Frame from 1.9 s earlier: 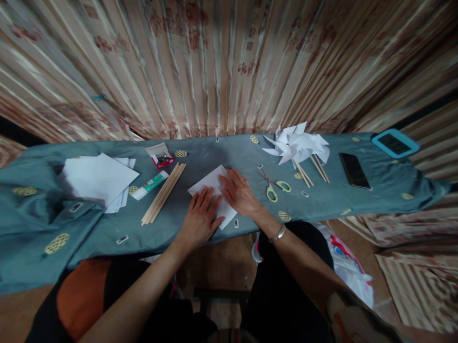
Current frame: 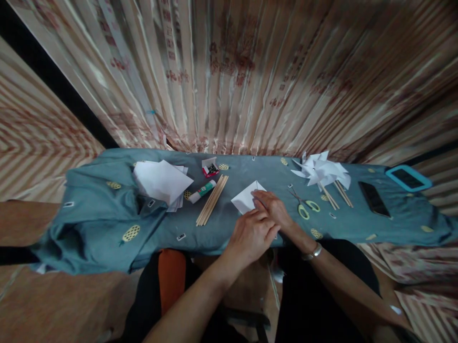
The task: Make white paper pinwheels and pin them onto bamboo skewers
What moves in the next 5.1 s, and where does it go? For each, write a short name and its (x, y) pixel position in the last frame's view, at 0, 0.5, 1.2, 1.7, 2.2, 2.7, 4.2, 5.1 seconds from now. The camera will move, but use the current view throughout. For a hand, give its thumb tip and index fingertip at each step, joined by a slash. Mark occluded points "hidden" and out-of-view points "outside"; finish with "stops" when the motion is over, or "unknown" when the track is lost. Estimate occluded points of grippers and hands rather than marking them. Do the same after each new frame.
white paper square with diagonal cuts: (250, 200) (257, 209) (263, 202) (256, 212) (255, 211) (255, 210) (254, 214) (269, 204)
green and white glue stick: (203, 191) (203, 191) (203, 191) (203, 191) (203, 191) (203, 191) (203, 191) (249, 210)
white glue stick cap: (194, 197) (194, 197) (194, 197) (194, 197) (194, 197) (194, 197) (194, 197) (238, 208)
left hand: (279, 226)/(274, 232) (255, 201)/(252, 212) (254, 209)/(256, 213) (257, 217)/(253, 226) (259, 220)/(254, 227) (259, 220)/(254, 226) (258, 232)/(259, 240) (245, 212)/(238, 200)
right hand: (256, 201)/(250, 193) (264, 202)/(257, 199) (238, 205)/(230, 202) (216, 168)/(212, 171) (211, 170)/(211, 173) (211, 169)/(211, 172) (196, 178)/(197, 177) (248, 218)/(246, 210)

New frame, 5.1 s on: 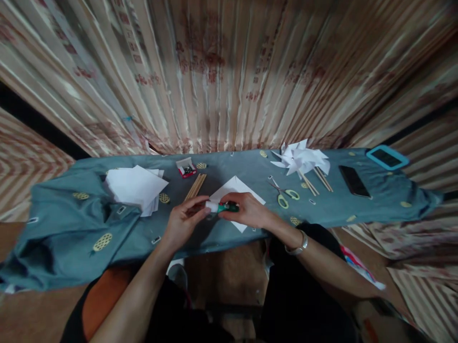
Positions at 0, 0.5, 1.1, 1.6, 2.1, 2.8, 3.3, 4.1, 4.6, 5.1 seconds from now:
green and white glue stick: (225, 207) (254, 199) (260, 196) (258, 186) (252, 187) (248, 189) (245, 190) stops
white glue stick cap: (211, 206) (175, 192) (180, 197) stops
left hand: (212, 209)/(209, 199) (180, 194)/(177, 186) (232, 214)/(237, 204) (243, 221)/(243, 209) (244, 224)/(244, 209) stops
right hand: (219, 216)/(218, 208) (254, 205)/(249, 202) (265, 199)/(260, 193) (259, 185)/(255, 188) (248, 189)/(251, 189) unknown

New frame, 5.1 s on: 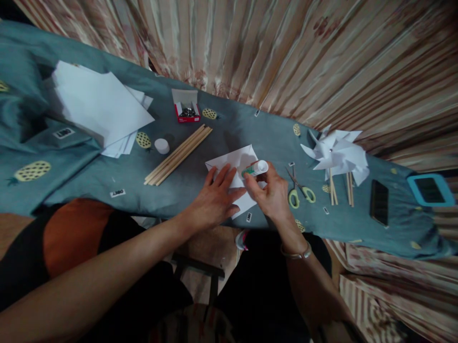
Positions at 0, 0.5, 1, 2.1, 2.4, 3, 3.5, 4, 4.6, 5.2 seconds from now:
green and white glue stick: (254, 170) (252, 170) (251, 171) (250, 177) (251, 177) (253, 180) (254, 179) stops
right hand: (246, 175)/(251, 172) (243, 177)/(248, 170) (242, 178)/(246, 172) (243, 183)/(245, 175) (244, 185)/(245, 176) (245, 187)/(245, 179) (246, 187)/(247, 178) (246, 187)/(249, 178) (248, 186)/(250, 178) (249, 184)/(251, 175)

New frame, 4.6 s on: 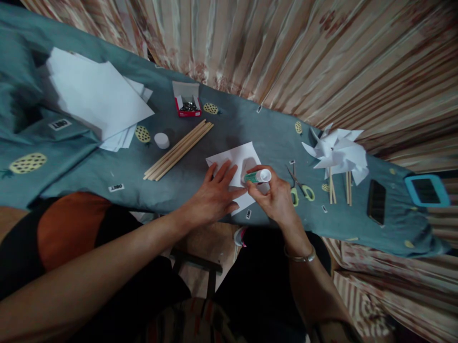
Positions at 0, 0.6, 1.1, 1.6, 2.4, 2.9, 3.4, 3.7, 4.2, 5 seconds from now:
white paper square with diagonal cuts: (238, 177) (237, 177) (238, 177) (237, 177) (237, 178) (247, 184) (277, 197) stops
green and white glue stick: (257, 176) (258, 175) (257, 173) (255, 172) (263, 172) (284, 169) (274, 166) (258, 168) (239, 168) (235, 169)
white glue stick cap: (162, 140) (162, 140) (162, 140) (162, 140) (162, 140) (162, 140) (162, 140) (189, 152) (210, 163) (214, 166)
left hand: (235, 206)/(247, 190) (235, 206)/(246, 191) (235, 206)/(246, 191) (235, 206)/(246, 191) (236, 205)/(245, 192) (231, 197)/(242, 174) (163, 144)/(169, 134) (191, 157)/(187, 141) (218, 174)/(212, 155) (219, 177)/(214, 160)
right hand: (248, 183)/(250, 175) (249, 181)/(251, 172) (249, 180)/(251, 171) (247, 178)/(249, 170) (253, 179)/(256, 171) (292, 165)/(282, 166) (283, 159)/(274, 162) (267, 164)/(264, 162) (251, 173)/(250, 165) (248, 174)/(247, 166)

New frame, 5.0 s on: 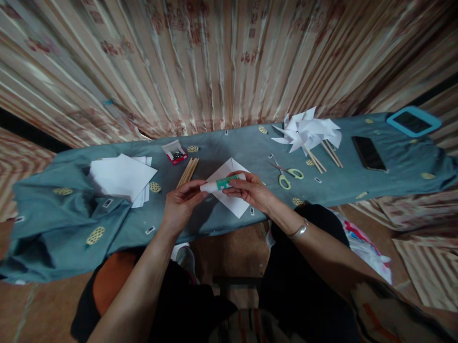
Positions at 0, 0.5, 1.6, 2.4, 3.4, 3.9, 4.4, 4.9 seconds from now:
white paper square with diagonal cuts: (232, 191) (232, 191) (236, 186) (232, 182) (231, 177) stops
green and white glue stick: (225, 183) (219, 190) (168, 185) stops
white glue stick cap: (208, 188) (204, 194) (157, 195) stops
left hand: (211, 193)/(205, 184) (217, 197)/(212, 188) (226, 212)/(234, 203) (229, 204)/(231, 204) (228, 197)/(229, 200) (227, 195)/(227, 198) stops
right hand: (229, 183)/(229, 177) (222, 191)/(222, 184) (252, 202)/(243, 195) (245, 213)/(242, 196) (236, 195)/(238, 196) (239, 195)/(238, 195) (244, 195)/(233, 189) (243, 196)/(232, 188)

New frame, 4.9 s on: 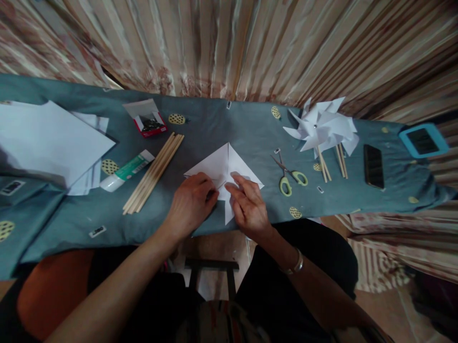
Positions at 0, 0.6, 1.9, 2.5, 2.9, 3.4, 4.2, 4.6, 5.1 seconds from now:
white paper square with diagonal cuts: (226, 178) (226, 178) (225, 178) (225, 179) (215, 183) (214, 180) (211, 178) stops
left hand: (214, 191)/(214, 196) (215, 191)/(214, 196) (217, 198)/(221, 193) (202, 194)/(213, 184) (205, 199)/(208, 189) (212, 214)/(212, 214) (212, 213)/(220, 202) (212, 213)/(221, 208) (211, 211)/(220, 209)
right hand: (236, 198)/(223, 186) (231, 197)/(220, 181) (250, 183)/(242, 167) (255, 187)/(251, 172) (247, 202)/(237, 192) (249, 198)/(238, 190) (224, 191)/(225, 191) (219, 187)/(220, 189) (217, 187)/(219, 188)

